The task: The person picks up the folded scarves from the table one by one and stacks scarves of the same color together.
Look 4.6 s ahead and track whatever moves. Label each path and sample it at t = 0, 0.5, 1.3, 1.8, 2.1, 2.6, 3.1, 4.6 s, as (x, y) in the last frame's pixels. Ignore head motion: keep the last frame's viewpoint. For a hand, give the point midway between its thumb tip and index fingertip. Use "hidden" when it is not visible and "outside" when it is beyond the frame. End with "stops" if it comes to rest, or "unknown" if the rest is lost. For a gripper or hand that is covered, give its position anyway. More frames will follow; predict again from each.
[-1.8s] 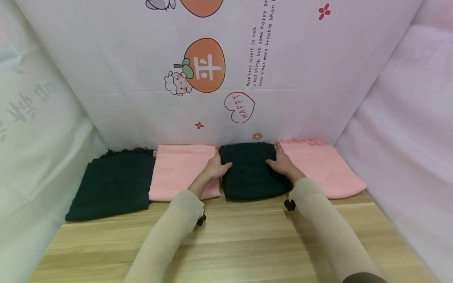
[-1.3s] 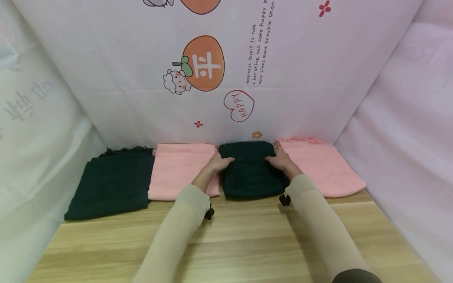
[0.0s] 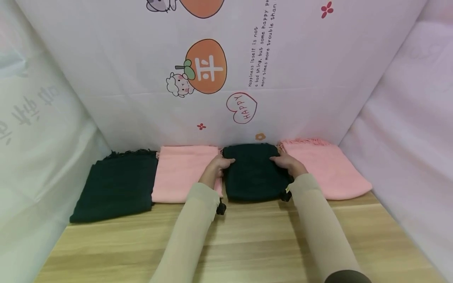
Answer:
dark green folded scarf: (256, 172) (256, 173) (258, 173) (258, 170) (259, 169) (258, 169) (259, 173) (265, 198)
left hand: (233, 158) (233, 158) (233, 159) (233, 155) (234, 153) (233, 152) (235, 153) (239, 174)
right hand: (280, 151) (282, 154) (283, 153) (282, 151) (281, 149) (281, 149) (281, 151) (288, 173)

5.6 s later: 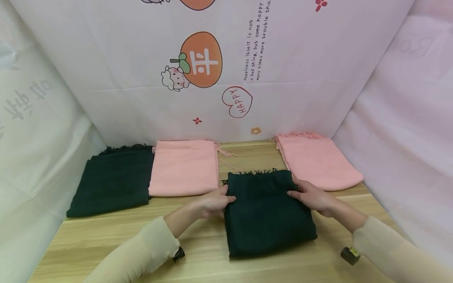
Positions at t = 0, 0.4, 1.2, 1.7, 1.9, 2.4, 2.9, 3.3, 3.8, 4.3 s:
dark green folded scarf: (267, 213) (270, 224) (269, 230) (268, 230) (269, 230) (267, 230) (263, 229) stops
left hand: (237, 191) (240, 200) (236, 213) (233, 210) (235, 206) (231, 206) (215, 188) (200, 180) (176, 172) (167, 169)
right hand: (292, 185) (294, 194) (298, 210) (304, 214) (307, 216) (304, 207) (284, 180) (266, 170) (238, 164) (224, 163)

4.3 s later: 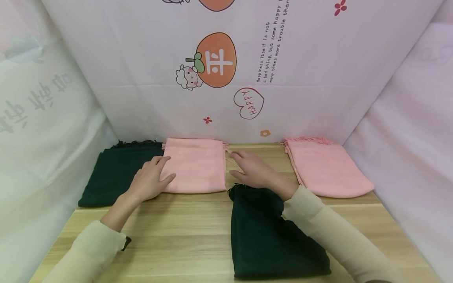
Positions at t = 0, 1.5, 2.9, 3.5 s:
left hand: (177, 166) (144, 159) (122, 169) (119, 169)
right hand: (233, 163) (190, 157) (149, 170) (156, 166)

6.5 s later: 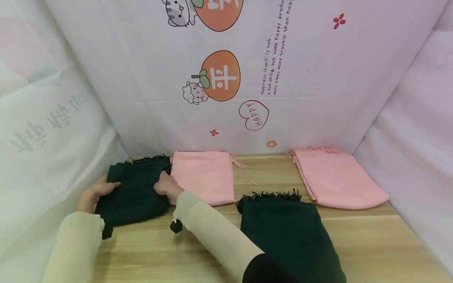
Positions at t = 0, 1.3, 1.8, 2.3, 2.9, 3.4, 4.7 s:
dark green folded scarf: (135, 191) (134, 183) (137, 181) (141, 180) (149, 176) (157, 174) (178, 172)
right hand: (164, 178) (164, 165) (168, 164) (172, 162) (180, 159) (187, 157) (206, 156)

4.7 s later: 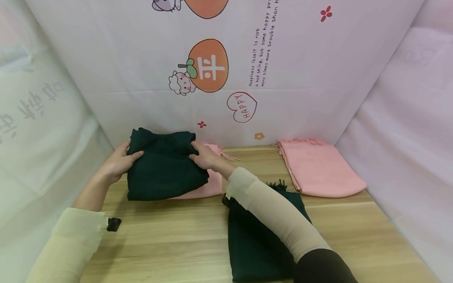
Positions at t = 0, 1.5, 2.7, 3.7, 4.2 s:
dark green folded scarf: (165, 165) (193, 164) (221, 167) (243, 177) (254, 183)
left hand: (145, 144) (173, 143) (199, 145) (221, 154) (229, 160)
right hand: (194, 149) (218, 145) (246, 149) (267, 159) (278, 163)

